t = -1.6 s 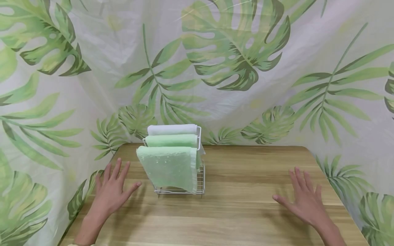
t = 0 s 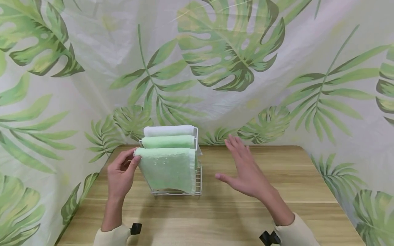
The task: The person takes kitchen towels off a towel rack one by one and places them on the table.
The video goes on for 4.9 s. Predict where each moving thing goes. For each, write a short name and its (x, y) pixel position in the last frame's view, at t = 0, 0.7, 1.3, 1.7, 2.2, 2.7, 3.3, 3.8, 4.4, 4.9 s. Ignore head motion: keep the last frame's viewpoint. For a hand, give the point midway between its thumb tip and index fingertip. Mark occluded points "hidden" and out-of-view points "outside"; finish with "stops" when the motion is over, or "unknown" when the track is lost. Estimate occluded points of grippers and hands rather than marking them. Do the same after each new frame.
green towel with white hem: (168, 168) (168, 168) (168, 168) (168, 170) (170, 168) (173, 167) (173, 154) (174, 141) (185, 129) (215, 134)
right hand: (213, 156) (177, 150) (162, 150) (161, 153) (162, 151) (165, 147) (168, 131) (171, 114) (186, 98) (213, 107)

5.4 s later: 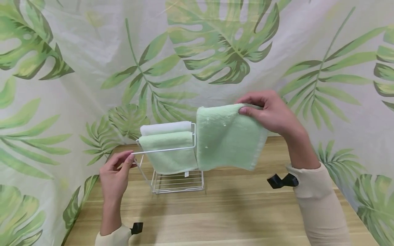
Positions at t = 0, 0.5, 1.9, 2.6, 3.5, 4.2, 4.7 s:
green towel with white hem: (230, 137) (234, 151) (231, 199) (227, 194) (225, 191) stops
right hand: (228, 110) (230, 128) (224, 177) (219, 167) (217, 166) (200, 135) (183, 129)

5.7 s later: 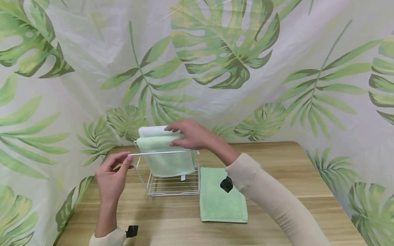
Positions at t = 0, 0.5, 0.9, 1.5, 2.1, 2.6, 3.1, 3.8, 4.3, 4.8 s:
pale green towel with tag: (167, 155) (167, 155) (167, 156) (167, 154) (164, 133) (160, 118) (167, 112) (205, 107) (232, 117) (248, 132)
right hand: (161, 137) (159, 139) (158, 142) (158, 136) (159, 113) (156, 96) (164, 88) (203, 84) (230, 95) (247, 113)

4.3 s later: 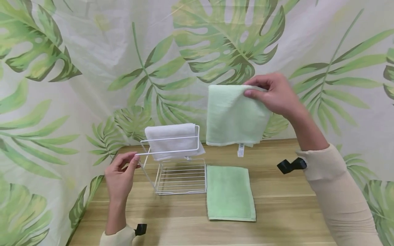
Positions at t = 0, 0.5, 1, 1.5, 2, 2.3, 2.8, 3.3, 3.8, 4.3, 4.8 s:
pale green towel with tag: (236, 115) (253, 130) (264, 143) (271, 160) (272, 181) (279, 190) (285, 204) (284, 199) (282, 196) (279, 205) (275, 194)
right hand: (234, 92) (252, 110) (263, 125) (266, 143) (267, 164) (273, 172) (280, 185) (277, 182) (277, 180) (274, 181) (263, 171)

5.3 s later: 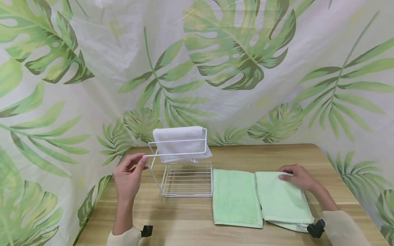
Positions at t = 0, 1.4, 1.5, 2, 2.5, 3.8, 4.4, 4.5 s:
right hand: (268, 175) (252, 152) (247, 149) (228, 135) (210, 131) (179, 125) (173, 127) (173, 130)

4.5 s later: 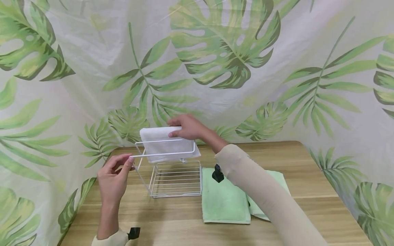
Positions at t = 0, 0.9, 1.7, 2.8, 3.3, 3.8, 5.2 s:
white towel: (169, 143) (170, 133) (166, 109) (207, 102) (237, 113) (261, 121) (298, 169)
right hand: (161, 129) (166, 115) (166, 87) (209, 78) (236, 89) (262, 99) (296, 151)

